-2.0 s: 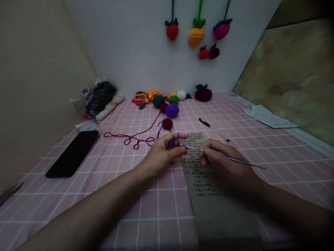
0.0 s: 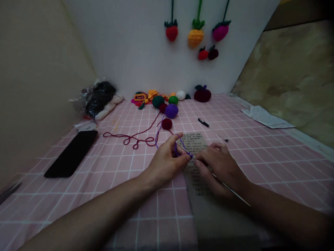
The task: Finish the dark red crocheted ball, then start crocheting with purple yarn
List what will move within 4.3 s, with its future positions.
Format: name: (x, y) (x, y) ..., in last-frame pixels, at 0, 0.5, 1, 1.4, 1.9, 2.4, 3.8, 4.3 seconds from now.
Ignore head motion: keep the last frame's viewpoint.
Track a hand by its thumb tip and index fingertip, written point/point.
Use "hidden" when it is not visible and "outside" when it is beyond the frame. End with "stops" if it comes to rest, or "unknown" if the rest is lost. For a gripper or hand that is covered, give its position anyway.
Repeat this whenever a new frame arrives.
metal crochet hook: (219, 180) (217, 173) (218, 172) (212, 173) (219, 174) (222, 171) (231, 164) (226, 162)
small purple crochet piece: (190, 155) (192, 158) (192, 155) (194, 153) (190, 156) (189, 151) (181, 146) (185, 149)
left hand: (196, 156)/(185, 135) (200, 159)/(190, 136) (199, 158)/(187, 134) (199, 157)/(189, 136) (195, 159)/(187, 135) (192, 154)/(185, 133) (183, 151)/(187, 135) (190, 155)/(188, 135)
right hand: (197, 163)/(198, 168) (199, 161)/(200, 168) (198, 159)/(199, 166) (198, 160)/(195, 161) (199, 163)/(198, 167) (203, 161)/(202, 165) (213, 157)/(215, 167) (206, 152)/(204, 161)

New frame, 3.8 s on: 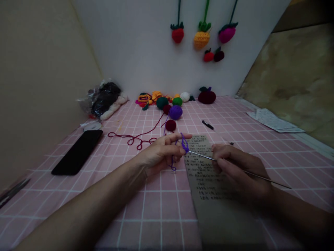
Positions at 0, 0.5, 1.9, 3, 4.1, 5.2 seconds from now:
metal crochet hook: (237, 169) (232, 166) (228, 166) (234, 168) (231, 175) (230, 165)
small purple crochet piece: (186, 149) (190, 152) (195, 156) (189, 150) (189, 149) (193, 152)
left hand: (188, 153)/(192, 137) (195, 158)/(193, 137) (196, 150)/(195, 139) (190, 148)/(188, 135) (191, 149)/(190, 138) (195, 156)/(191, 135)
right hand: (218, 160)/(220, 171) (211, 155)/(209, 164) (206, 157)/(198, 156) (210, 157)/(207, 161) (208, 162)/(203, 163) (207, 156)/(204, 162)

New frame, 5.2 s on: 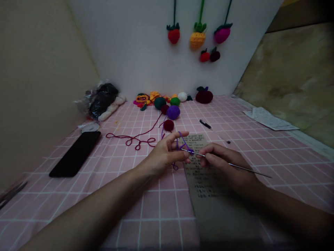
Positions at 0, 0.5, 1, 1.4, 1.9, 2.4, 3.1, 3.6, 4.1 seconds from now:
metal crochet hook: (226, 163) (228, 165) (228, 164) (226, 164) (223, 158) (221, 156) (223, 172) (220, 170) (211, 177)
left hand: (192, 155)/(188, 134) (188, 146)/(189, 135) (189, 147)/(187, 133) (193, 153)/(190, 134) (195, 155)/(192, 135) (196, 155)/(194, 138) (189, 145)/(189, 140) (192, 152)/(187, 136) (194, 153)/(186, 139)
right hand: (204, 155)/(201, 161) (204, 155)/(200, 160) (206, 153)/(202, 160) (204, 155)/(201, 161) (204, 151)/(201, 158) (204, 151)/(200, 157) (202, 160)/(197, 162) (201, 159)/(198, 162) (198, 160)/(196, 163)

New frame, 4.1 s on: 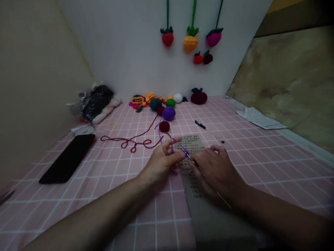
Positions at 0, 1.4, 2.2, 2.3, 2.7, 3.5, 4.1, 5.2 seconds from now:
metal crochet hook: (206, 177) (212, 180) (216, 164) (216, 164) (214, 162) (213, 174) (207, 174) (216, 174)
small purple crochet piece: (186, 153) (178, 149) (185, 153) (185, 154) (185, 154) (186, 155) (188, 154) (177, 147)
left hand: (189, 154)/(181, 140) (181, 149)/(176, 137) (188, 153)/(185, 142) (187, 152)/(185, 143) (188, 155)/(185, 140) (188, 156)/(185, 141) (192, 156)/(184, 142) (180, 148)/(180, 137)
right hand: (193, 161)/(191, 164) (197, 164)/(197, 169) (198, 155)/(199, 165) (198, 155)/(200, 165) (197, 154)/(199, 166) (196, 162)/(195, 166) (193, 161)/(191, 163) (199, 163)/(198, 166)

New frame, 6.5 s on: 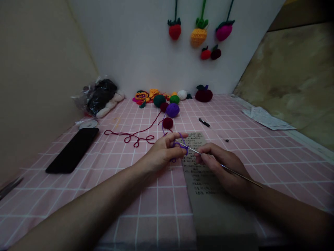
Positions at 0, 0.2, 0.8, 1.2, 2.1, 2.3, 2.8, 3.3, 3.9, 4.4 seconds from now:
metal crochet hook: (221, 165) (222, 163) (223, 162) (227, 161) (221, 173) (220, 176) (216, 175) (221, 168) (221, 167) (220, 165)
small purple crochet piece: (185, 149) (186, 149) (185, 148) (185, 146) (186, 147) (190, 151) (192, 154) stops
left hand: (189, 152)/(189, 136) (188, 153)/(190, 140) (189, 151)/(189, 136) (188, 149)/(187, 135) (187, 149)/(188, 133) (191, 153)/(191, 138) (195, 157)/(194, 142) stops
right hand: (203, 155)/(199, 161) (205, 152)/(199, 158) (205, 151)/(200, 157) (208, 150)/(206, 161) (218, 148)/(210, 138) (199, 160)/(196, 152) (200, 156)/(196, 156) stops

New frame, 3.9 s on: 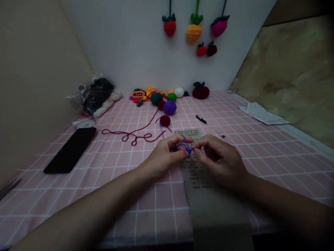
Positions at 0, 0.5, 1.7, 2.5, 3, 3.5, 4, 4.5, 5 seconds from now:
metal crochet hook: (216, 161) (215, 160) (246, 148) (231, 150) (218, 158) (212, 162) (213, 161) (212, 159) (213, 155)
small purple crochet piece: (188, 150) (188, 150) (182, 144) (181, 143) (181, 143) (182, 143) (186, 147) stops
left hand: (192, 153)/(192, 142) (191, 153)/(191, 140) (185, 145)/(182, 135) (185, 146)/(182, 135) (185, 147)/(179, 130) (186, 147)/(180, 133) (190, 149)/(187, 136) stops
right hand: (197, 151)/(195, 151) (196, 153)/(194, 152) (239, 124)/(215, 141) (226, 135)/(208, 141) (202, 148)/(195, 148) (196, 154)/(190, 155) (195, 152)/(194, 150) (192, 151)/(187, 152) (192, 146)/(194, 155)

